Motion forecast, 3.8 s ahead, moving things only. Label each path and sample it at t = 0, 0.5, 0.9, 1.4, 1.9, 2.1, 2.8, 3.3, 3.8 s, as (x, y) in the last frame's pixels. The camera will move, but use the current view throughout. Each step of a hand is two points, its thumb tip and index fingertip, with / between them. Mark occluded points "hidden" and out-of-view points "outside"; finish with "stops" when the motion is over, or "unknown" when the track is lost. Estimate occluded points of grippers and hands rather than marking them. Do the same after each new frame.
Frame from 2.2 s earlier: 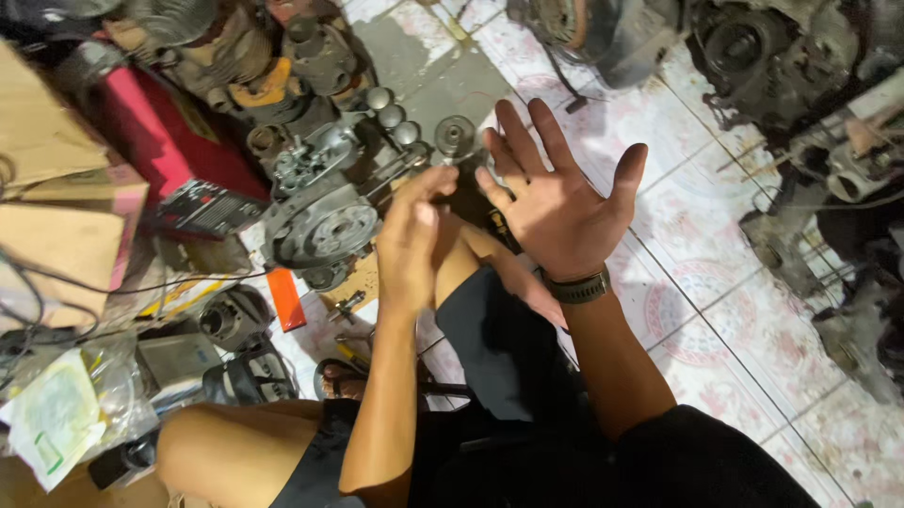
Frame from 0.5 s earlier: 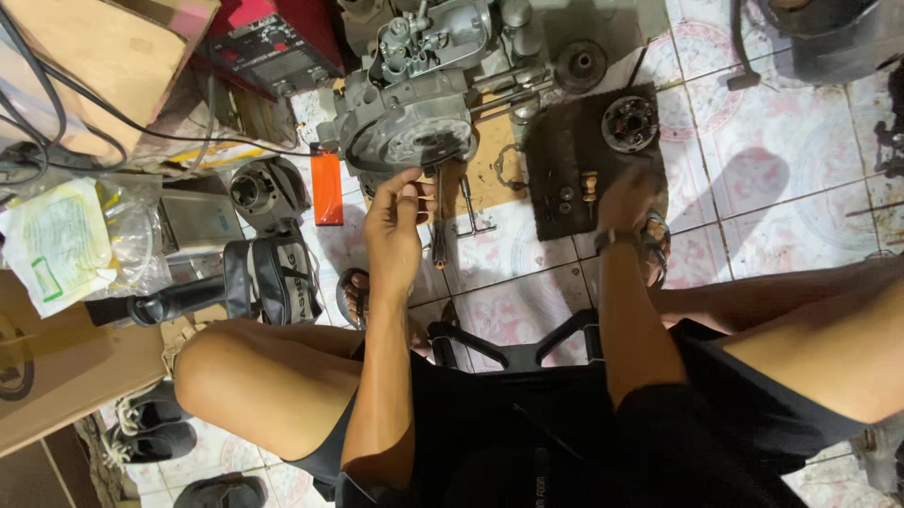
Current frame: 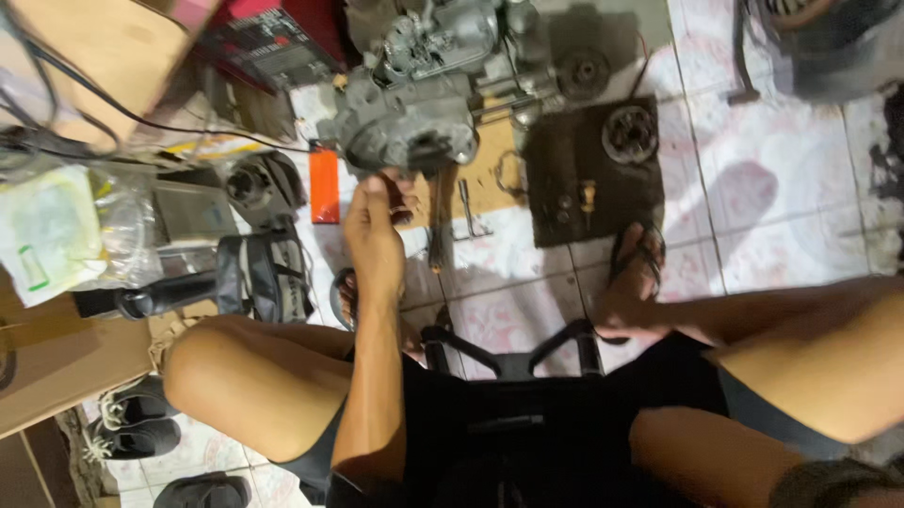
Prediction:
stubby yellow and black screwdriver: (588, 198) (588, 198) (587, 172) (634, 72) outside outside outside outside outside
left hand: (368, 177)/(394, 168) (408, 166)/(442, 181) (403, 173)/(424, 172) (366, 128)/(378, 120) (375, 51)/(389, 16) (374, 55)/(396, 18) (380, 56)/(397, 19) (377, 61)/(396, 23) (376, 64)/(396, 22)

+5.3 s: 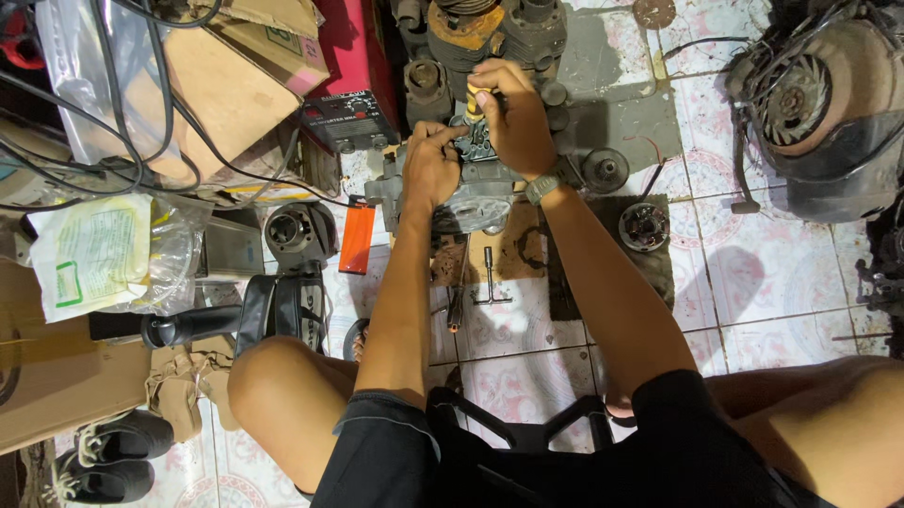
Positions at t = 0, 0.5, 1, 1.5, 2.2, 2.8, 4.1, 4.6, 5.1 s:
right hand: (483, 93)/(471, 84) (480, 91)/(465, 70) (475, 95)/(467, 67) (482, 98)/(472, 68) (464, 99)/(462, 75) (471, 100)/(467, 70) (480, 99)/(465, 69) (474, 103)/(465, 66) (467, 100)/(468, 69)

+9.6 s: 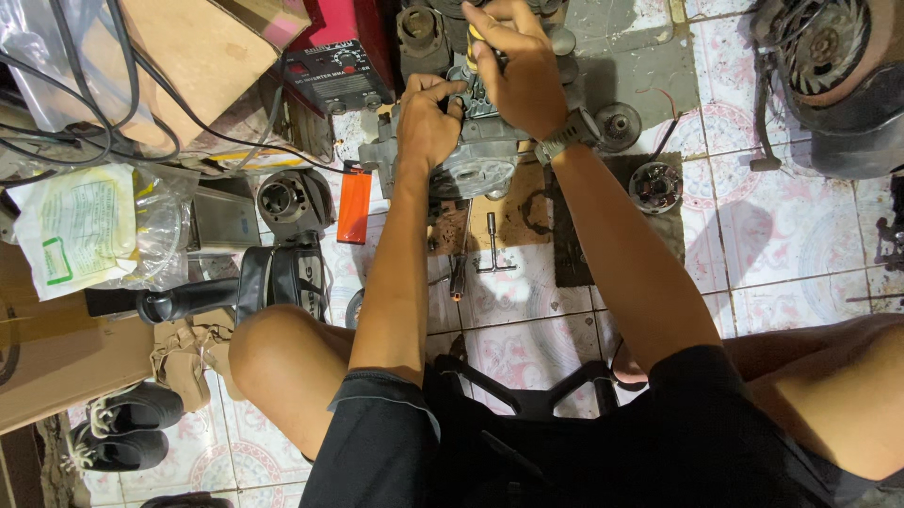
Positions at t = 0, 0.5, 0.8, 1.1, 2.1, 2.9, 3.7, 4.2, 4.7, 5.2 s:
stubby yellow and black screwdriver: (476, 38) (476, 33) (473, 33) (478, 29) (478, 27) (483, 29) (482, 34) (570, 27) (653, 175) (611, 234)
left hand: (454, 100)/(466, 84) (454, 101)/(466, 84) (452, 100)/(467, 80) (452, 100)/(467, 83) (455, 102)/(466, 84) (466, 92)/(465, 83) (468, 92)/(466, 85) (475, 80)/(469, 78) (607, 220)/(602, 217) (560, 247)/(558, 255)
right hand: (479, 42)/(467, 5) (477, 39)/(462, 9) (474, 39)/(461, 5) (479, 39)/outside (476, 40)/(464, 0) (475, 40)/(468, 1) (477, 59)/(469, 5) (558, 34)/(576, 7) (646, 189)/(649, 179) (608, 237)/(620, 234)

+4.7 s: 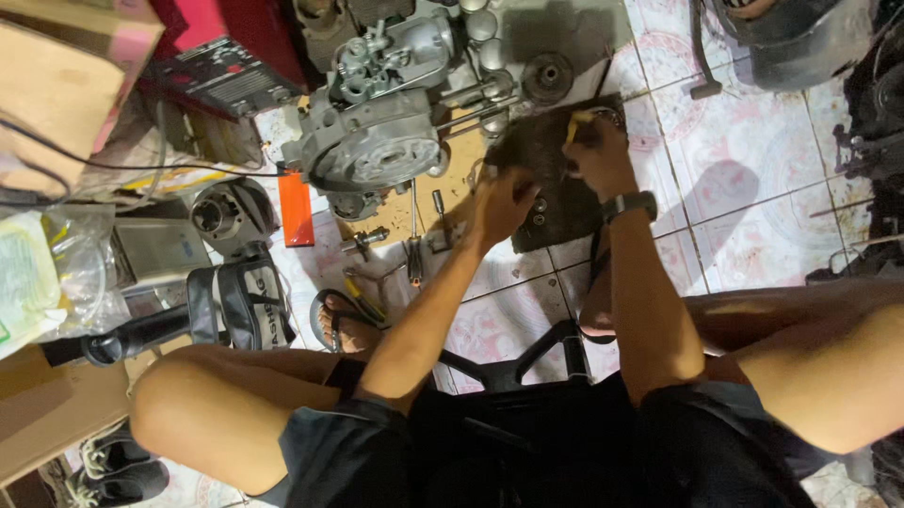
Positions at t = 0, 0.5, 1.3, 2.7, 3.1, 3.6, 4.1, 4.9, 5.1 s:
stubby yellow and black screwdriver: (579, 128) (567, 189) hidden (553, 205) stops
left hand: (537, 186)/(533, 182) (511, 217)/(510, 225) (458, 190)/(498, 199) (405, 237)/(465, 222) (411, 237)/(465, 222) (413, 237)/(465, 220) (412, 234)/(463, 215) (411, 236)/(458, 217) (412, 238)/(457, 220)
right hand: (570, 146)/(574, 134) (556, 198)/(568, 192) (557, 146)/(557, 133) (447, 233)/(435, 211) (444, 232)/(434, 214) (442, 231)/(432, 211) (440, 226)/(430, 209) stops

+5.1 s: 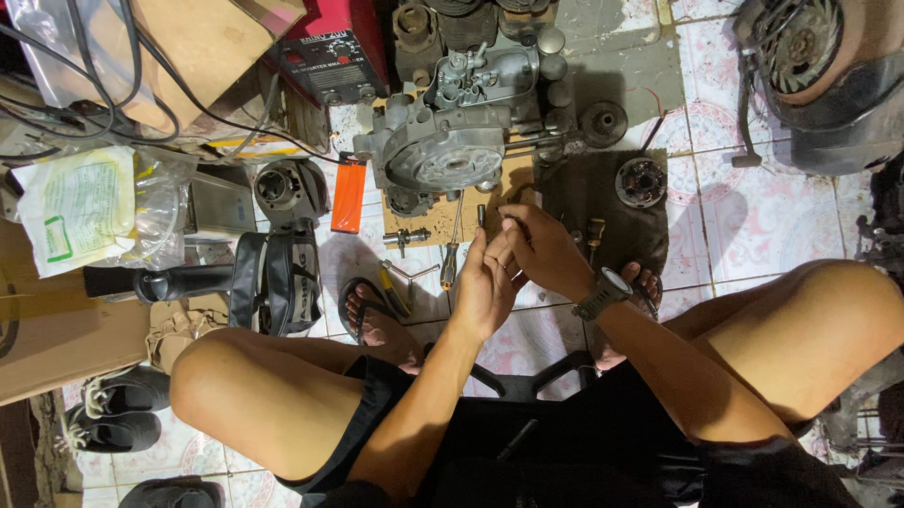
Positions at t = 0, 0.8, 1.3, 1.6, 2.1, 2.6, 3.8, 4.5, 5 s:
left hand: (478, 231)/(520, 224) (477, 231)/(519, 224) (473, 226)/(510, 228) (464, 219)/(506, 219) (437, 197)/(486, 190) (415, 176)/(467, 159) (447, 156)/(435, 141) (547, 126)/(555, 108) (655, 112)/(638, 89)
right hand: (510, 221)/(500, 207) (510, 222)/(499, 209) (511, 230)/(500, 209) (506, 233)/(498, 204) (494, 243)/(492, 198) (486, 281)/(478, 234) (472, 386)/(460, 336) outside outside

